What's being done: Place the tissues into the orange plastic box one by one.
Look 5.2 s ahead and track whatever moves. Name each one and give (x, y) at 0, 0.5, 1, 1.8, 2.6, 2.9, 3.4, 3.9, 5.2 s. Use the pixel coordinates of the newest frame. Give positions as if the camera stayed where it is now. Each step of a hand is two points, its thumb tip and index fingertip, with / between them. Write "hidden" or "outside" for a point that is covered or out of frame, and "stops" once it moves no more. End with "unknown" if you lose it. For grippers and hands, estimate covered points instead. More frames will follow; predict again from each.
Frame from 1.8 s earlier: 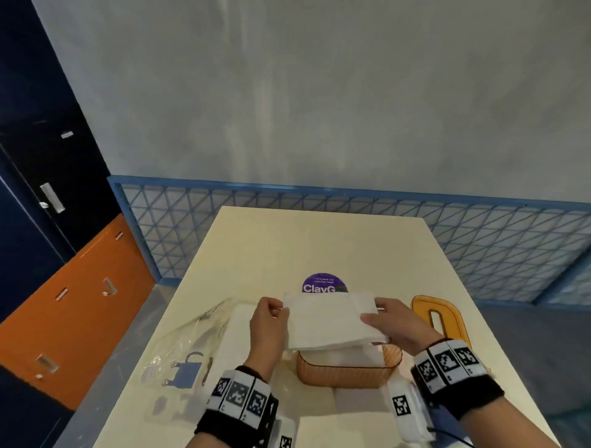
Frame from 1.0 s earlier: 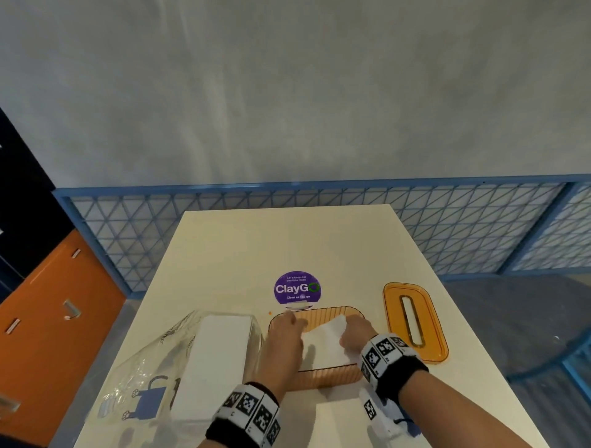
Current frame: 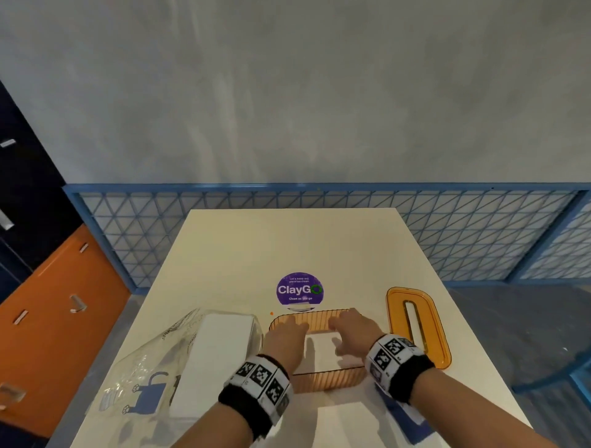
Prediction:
white tissue: (214, 360) (214, 360) (210, 357) (206, 313) (228, 338) (215, 330) (204, 327) (207, 355) (321, 346)
left hand: (292, 340)/(302, 323) (247, 351)/(222, 344) (236, 337)/(222, 344) (196, 330)/(198, 330) (181, 342)/(175, 334) (179, 343)/(188, 340) (158, 344)/(158, 324) (162, 372)/(164, 355) (279, 325)/(280, 327)
right hand: (336, 346)/(332, 321) (362, 322)/(359, 333) (360, 322)/(357, 332) (352, 303)/(354, 308) (247, 315)/(231, 305) (238, 310)/(221, 300) (249, 308)/(237, 294) (253, 333)/(242, 317) (348, 327)/(350, 321)

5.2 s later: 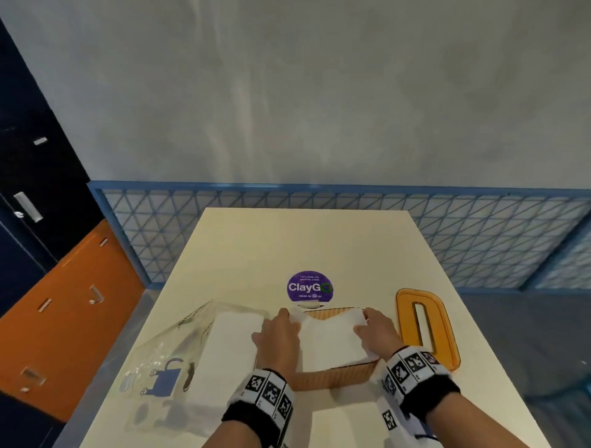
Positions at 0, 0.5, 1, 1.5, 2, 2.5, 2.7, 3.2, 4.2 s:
white tissue: (331, 341) (337, 344) (329, 350) (332, 352) (327, 358) stops
white tissue: (226, 356) (226, 356) (226, 356) (226, 356) (226, 356) (226, 356) (227, 352) (232, 310) (287, 297)
left hand: (290, 319)/(291, 321) (309, 330)/(313, 307) (298, 351)/(309, 336) (305, 352)/(319, 341) (269, 312)/(268, 303) (253, 338)/(237, 331) (246, 345)/(237, 333) (221, 320)/(225, 318) (256, 305)/(259, 289)
right hand: (358, 325)/(360, 318) (360, 330)/(352, 308) (351, 354)/(340, 340) (349, 359)/(333, 336) (367, 323)/(368, 308) (370, 324)/(366, 326) (370, 325)/(366, 325) (371, 312)/(370, 306) (319, 287)/(321, 250)

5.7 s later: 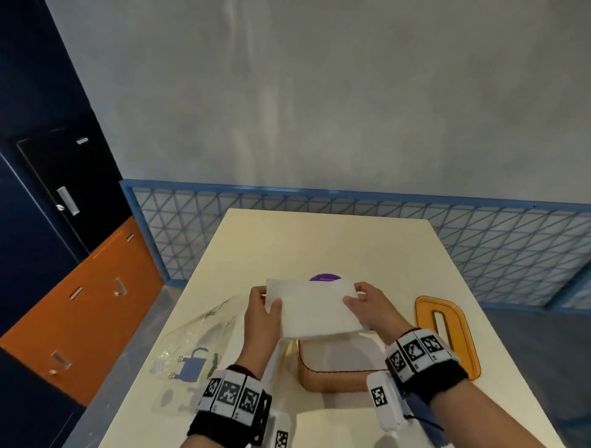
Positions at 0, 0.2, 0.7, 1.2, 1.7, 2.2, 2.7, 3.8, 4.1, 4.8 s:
white tissue: (314, 308) (348, 331) (357, 345) (350, 351) stops
white tissue: (236, 349) (236, 349) (236, 349) (236, 349) (236, 349) (236, 349) (250, 341) (260, 304) (309, 302) (344, 305)
left hand: (275, 298)/(272, 288) (307, 321)/(301, 296) (318, 334)/(320, 305) (324, 350)/(333, 334) (301, 316)/(305, 304) (285, 347)/(258, 342) (262, 344)/(257, 340) (248, 324)/(249, 316) (284, 326)/(296, 291) (310, 306)/(309, 290)
right hand: (346, 297)/(344, 292) (375, 319)/(377, 314) (382, 330)/(376, 320) (373, 360)/(353, 336) (380, 321)/(372, 305) (391, 323)/(385, 314) (393, 326)/(387, 314) (384, 302)/(386, 288) (312, 275)/(304, 297) (373, 304)/(366, 288)

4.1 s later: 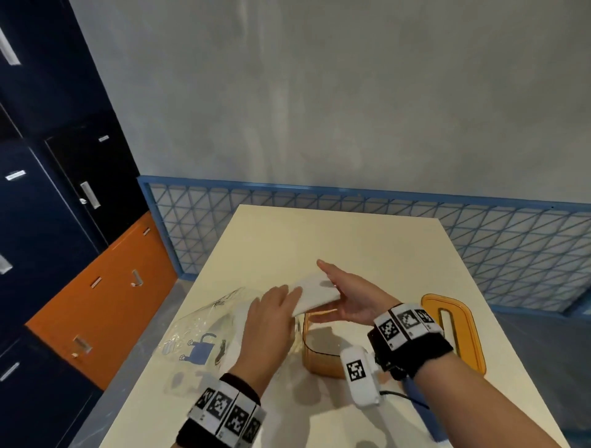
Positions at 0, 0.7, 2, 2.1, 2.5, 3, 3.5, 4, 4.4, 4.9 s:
white tissue: (309, 292) (347, 295) (356, 333) (353, 333) (353, 336) stops
white tissue: hidden (256, 337) (256, 337) (256, 337) (256, 337) (256, 337) (258, 332) (255, 330) (259, 323) (330, 283)
left hand: (286, 315)/(298, 282) (311, 297)/(311, 282) (330, 329)/(336, 307) (325, 338)/(334, 320) (326, 340)/(336, 321) (284, 334)/(266, 324) (283, 332)/(266, 326) (269, 341)/(263, 325) (265, 330)/(264, 322) (310, 296)/(321, 280)
right hand: (313, 267)/(305, 288) (373, 297)/(367, 281) (374, 331)/(365, 307) (372, 348)/(359, 322) (373, 344)/(366, 332) (397, 323)/(395, 327) (398, 332)/(396, 332) (397, 332)/(397, 331) (397, 333)/(398, 332) (349, 261)/(331, 290)

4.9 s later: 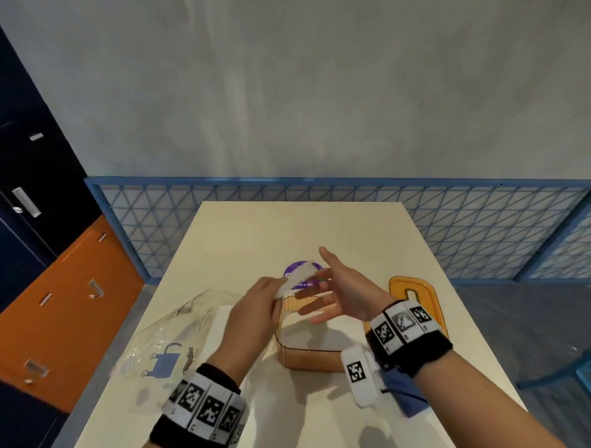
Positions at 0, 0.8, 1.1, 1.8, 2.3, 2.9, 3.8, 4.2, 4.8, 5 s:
white tissue: (295, 279) (319, 299) (325, 310) (329, 317) (326, 326) (324, 326) stops
white tissue: (218, 337) (218, 337) (218, 337) (218, 337) (218, 337) (218, 337) (218, 337) (218, 337) (230, 336) (228, 336)
left hand: (277, 294)/(288, 276) (282, 298)/(287, 285) (288, 311)/(292, 297) (294, 304)/(290, 299) (289, 306)/(291, 307) (291, 334)/(310, 320) (284, 327)/(311, 313) (251, 309)/(252, 301) (252, 329)/(241, 323) (244, 342)/(244, 331)
right hand: (315, 254)/(299, 284) (344, 302)/(342, 285) (346, 314)/(346, 296) (354, 307)/(354, 294) (349, 316)/(357, 304) (353, 334)/(331, 304) (354, 331)/(337, 306) (365, 298)/(363, 286) (367, 305)/(361, 308) (367, 306)/(362, 309)

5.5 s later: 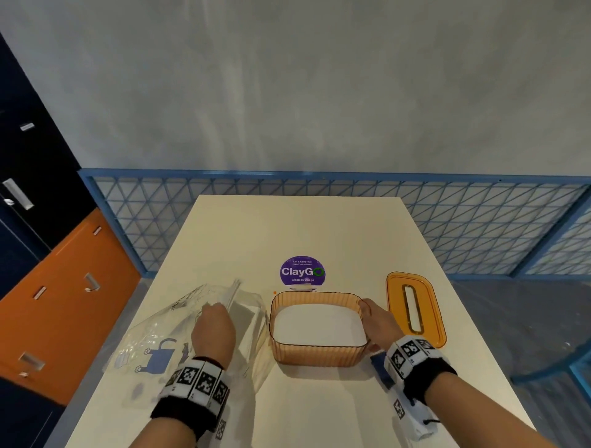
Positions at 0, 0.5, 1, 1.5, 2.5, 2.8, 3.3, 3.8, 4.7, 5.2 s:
white tissue: (228, 296) (314, 277) (313, 286) (322, 310) (316, 325) stops
white tissue: hidden (221, 334) (221, 334) (221, 334) (221, 334) (221, 334) (221, 334) (222, 330) (276, 272) (286, 258)
left hand: (218, 317)/(220, 315) (305, 309)/(307, 277) (277, 281)/(269, 257) (284, 294)/(284, 300) (284, 328)/(299, 304) (290, 333)/(291, 309) (247, 325)/(227, 322) (241, 326)/(231, 329) (266, 286)/(275, 265) (261, 253)/(269, 262)
right hand: (363, 303)/(360, 306) (316, 270)/(309, 267) (335, 278)/(328, 269) (346, 298)/(344, 291) (342, 332)/(332, 314) (343, 339)/(322, 308) (357, 305)/(361, 291) (362, 303)/(359, 309) (321, 243)/(305, 270) (338, 280)/(335, 255)

